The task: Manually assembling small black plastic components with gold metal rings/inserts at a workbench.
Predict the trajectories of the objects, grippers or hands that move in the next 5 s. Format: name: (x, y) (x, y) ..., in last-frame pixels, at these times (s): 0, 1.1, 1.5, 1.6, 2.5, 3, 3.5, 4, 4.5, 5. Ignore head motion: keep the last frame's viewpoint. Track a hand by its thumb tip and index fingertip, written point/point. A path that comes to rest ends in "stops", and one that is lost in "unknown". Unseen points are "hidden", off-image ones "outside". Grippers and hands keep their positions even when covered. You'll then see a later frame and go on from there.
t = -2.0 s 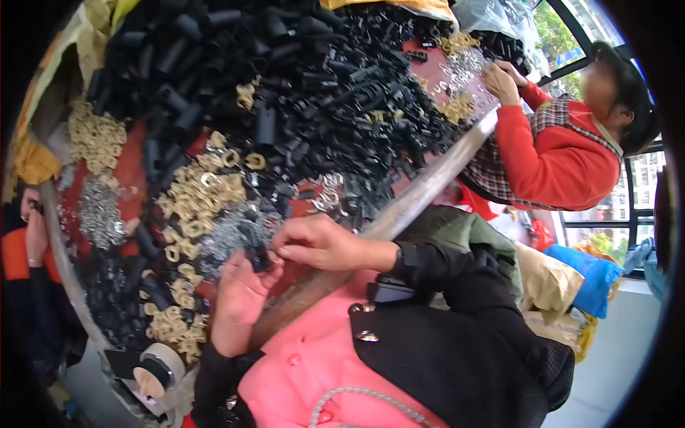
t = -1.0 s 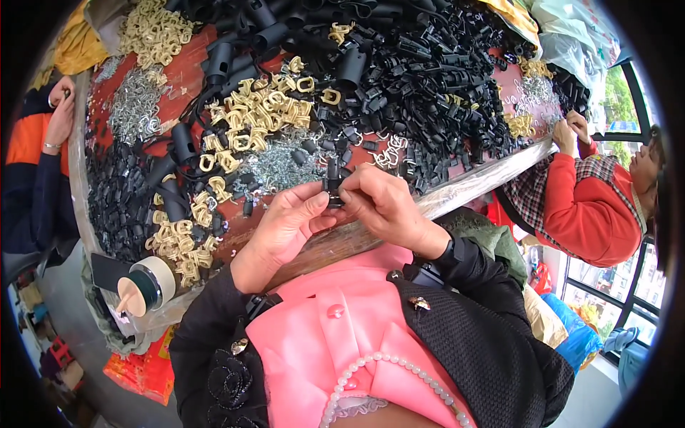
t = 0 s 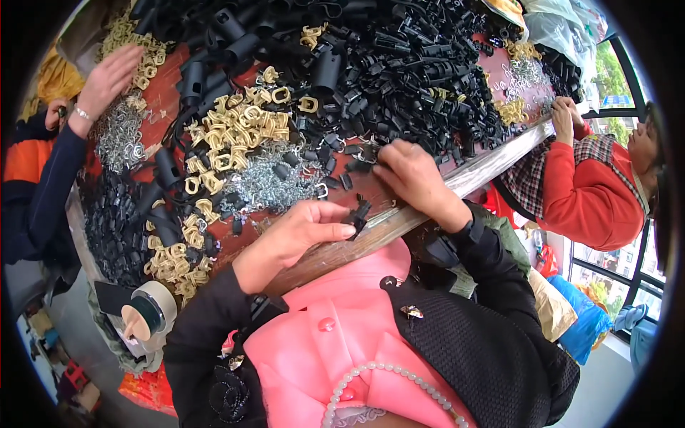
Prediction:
black plastic inner body: (358, 217) (336, 194) (332, 186) (312, 192) (292, 209) (294, 207) (298, 203) (320, 205) stops
gold plastic ring insert: (308, 104) (308, 104) (308, 104) (308, 104) (308, 104) (305, 104) (339, 149) (339, 205) (333, 198) (329, 211)
left hand: (350, 229)/(359, 218) (331, 210)/(338, 193) (321, 201)/(330, 185) (304, 208)/(314, 192) (285, 224)/(292, 211) (286, 220)/(294, 209) (292, 217)/(300, 202) (311, 223)/(322, 199) (313, 218)/(321, 195) (308, 213)/(321, 201)
right hand: (383, 171)/(387, 162) (377, 149)/(379, 149) (382, 144)/(371, 147) (377, 149)/(367, 143) (316, 189)/(312, 177) (324, 123)/(320, 115) (343, 153)/(348, 143) (336, 194)/(330, 195) (340, 195)/(337, 194) (339, 205)/(335, 202)

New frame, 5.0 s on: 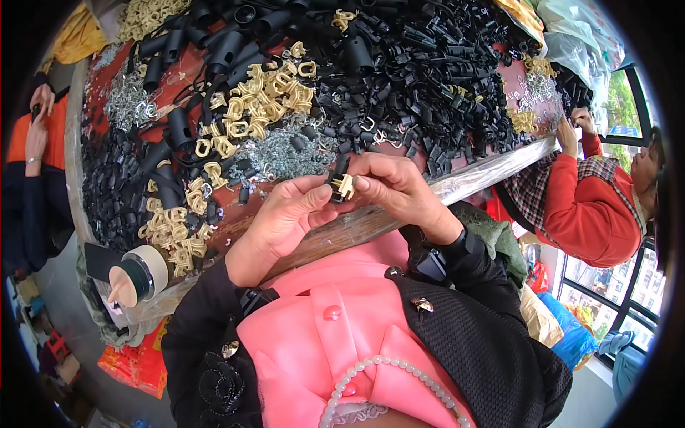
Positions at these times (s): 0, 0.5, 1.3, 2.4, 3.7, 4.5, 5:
gold plastic ring insert: (344, 187) (339, 197) (332, 180) (336, 181) (341, 184) (337, 184) (326, 179)
small black plastic button: hidden hidden (382, 145) (345, 185) (351, 190) (347, 188) (334, 182)
left hand: (321, 187)/(335, 178) (325, 194)/(337, 188) (322, 180)/(334, 179) (335, 187)/(348, 183) (335, 184)/(348, 168) (342, 193)/(350, 180) (326, 186)/(334, 178)
right hand: (355, 182)/(350, 180) (349, 192)/(352, 189) (389, 137)/(388, 126) (345, 203)/(348, 176) (354, 198)/(359, 182) (351, 195)/(353, 181) (366, 101)/(372, 81)

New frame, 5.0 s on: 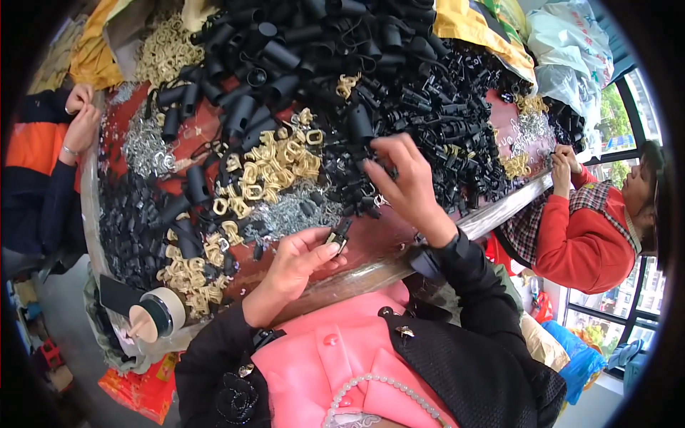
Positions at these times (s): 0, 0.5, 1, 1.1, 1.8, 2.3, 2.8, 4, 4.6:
black plastic inner body: (338, 236) (326, 226) (344, 220) (347, 228) (344, 243) hidden hidden hidden hidden
gold plastic ring insert: (334, 241) (321, 231) (330, 222) (337, 227) (347, 242) hidden hidden hidden hidden
black cylindrical housing: (360, 123) (384, 140) (390, 226) (390, 225) (377, 244) (368, 250) (366, 241) (371, 243) (362, 249)
small black plastic button: (340, 242) (328, 231) hidden hidden hidden hidden hidden hidden hidden
left hand: (334, 246)/(341, 237) (318, 235)/(325, 225) (325, 224)/(332, 210) (333, 230)/(340, 215) (348, 245)/(348, 233) (346, 244)/(347, 234) (354, 249)/(351, 217) (353, 236)/(350, 208) (363, 256)/(353, 210)
right hand: (369, 168)/(374, 150) (395, 152)/(402, 128) (401, 207)/(377, 201) (387, 228)/(374, 211) (369, 264)/(362, 231) (364, 275)/(352, 225) (383, 276)/(343, 218) (398, 236)/(353, 204) (351, 283)/(360, 197)

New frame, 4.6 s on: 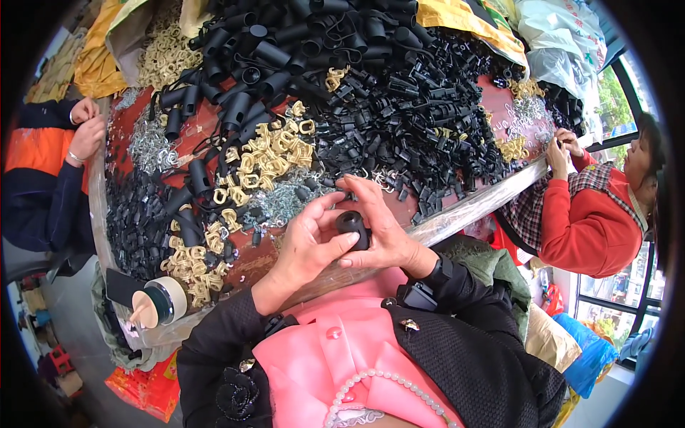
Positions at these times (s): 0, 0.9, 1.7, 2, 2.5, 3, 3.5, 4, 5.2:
black cylindrical housing: (352, 229) (357, 234) (470, 258) hidden hidden hidden hidden hidden hidden
black plastic inner body: hidden hidden hidden hidden hidden (369, 180) (340, 199) (340, 200) (329, 212)
left hand: (353, 236)/(343, 194) (353, 253)/(341, 201) (342, 245)/(345, 211) (361, 238)/(367, 211) (345, 229)/(348, 204) (354, 209)/(352, 184) (336, 209)/(332, 184) (337, 218)/(335, 192) (331, 226)/(337, 213)
right hand: (343, 264)/(348, 179) (337, 261)/(331, 210) (448, 272)/(451, 248) (494, 317)/(504, 299) (436, 160)/(441, 142) (378, 196)/(388, 172) (366, 235)/(361, 206) (380, 196)/(377, 185) (382, 182)/(382, 177)

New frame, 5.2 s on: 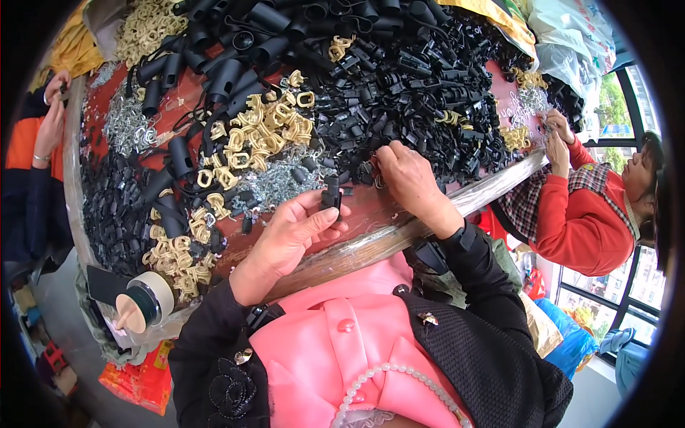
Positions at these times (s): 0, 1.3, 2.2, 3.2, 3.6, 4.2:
black plastic inner body: (332, 196) (307, 213) (320, 208) (352, 214) (342, 207) (337, 198)
left hand: (334, 212)/(339, 197) (337, 214)/(331, 209) (323, 202)/(326, 200) (346, 219)/(360, 216) (331, 213)/(342, 205) (322, 207)/(333, 197)
right hand: (385, 162)/(385, 157) (344, 204)/(336, 200) (346, 217)/(351, 213) (359, 230)/(358, 223) (373, 205)/(374, 193) (388, 161)/(383, 160)

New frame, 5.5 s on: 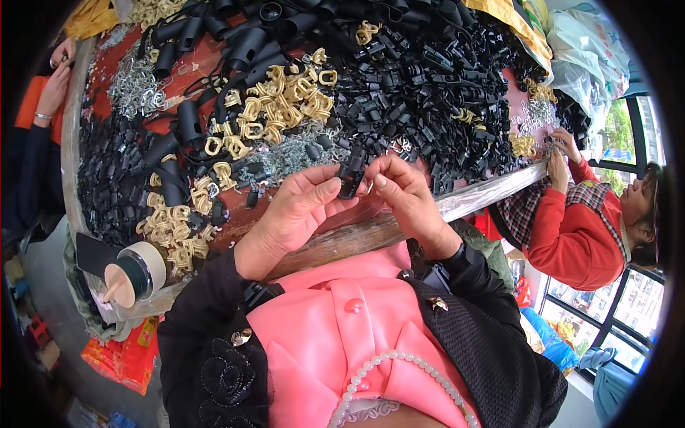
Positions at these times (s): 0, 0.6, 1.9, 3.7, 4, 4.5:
black plastic inner body: (351, 174) (352, 178) (340, 184) (342, 181) (340, 179) (346, 190)
gold plastic ring insert: hidden hidden hidden hidden (372, 169) (352, 197)
small silver metal clip: (369, 186) (368, 186) (343, 198) hidden hidden hidden
left hand: (332, 181)/(350, 170) (333, 186)/(348, 175) (330, 194)/(341, 187) (333, 200)/(342, 176) (331, 193)/(341, 179) (334, 194)/(343, 189)
right hand: (373, 178)/(371, 182) (375, 183)/(376, 190) (371, 176)/(375, 166) (354, 176)/(352, 176) (381, 167)/(370, 169) (363, 189)/(359, 192)

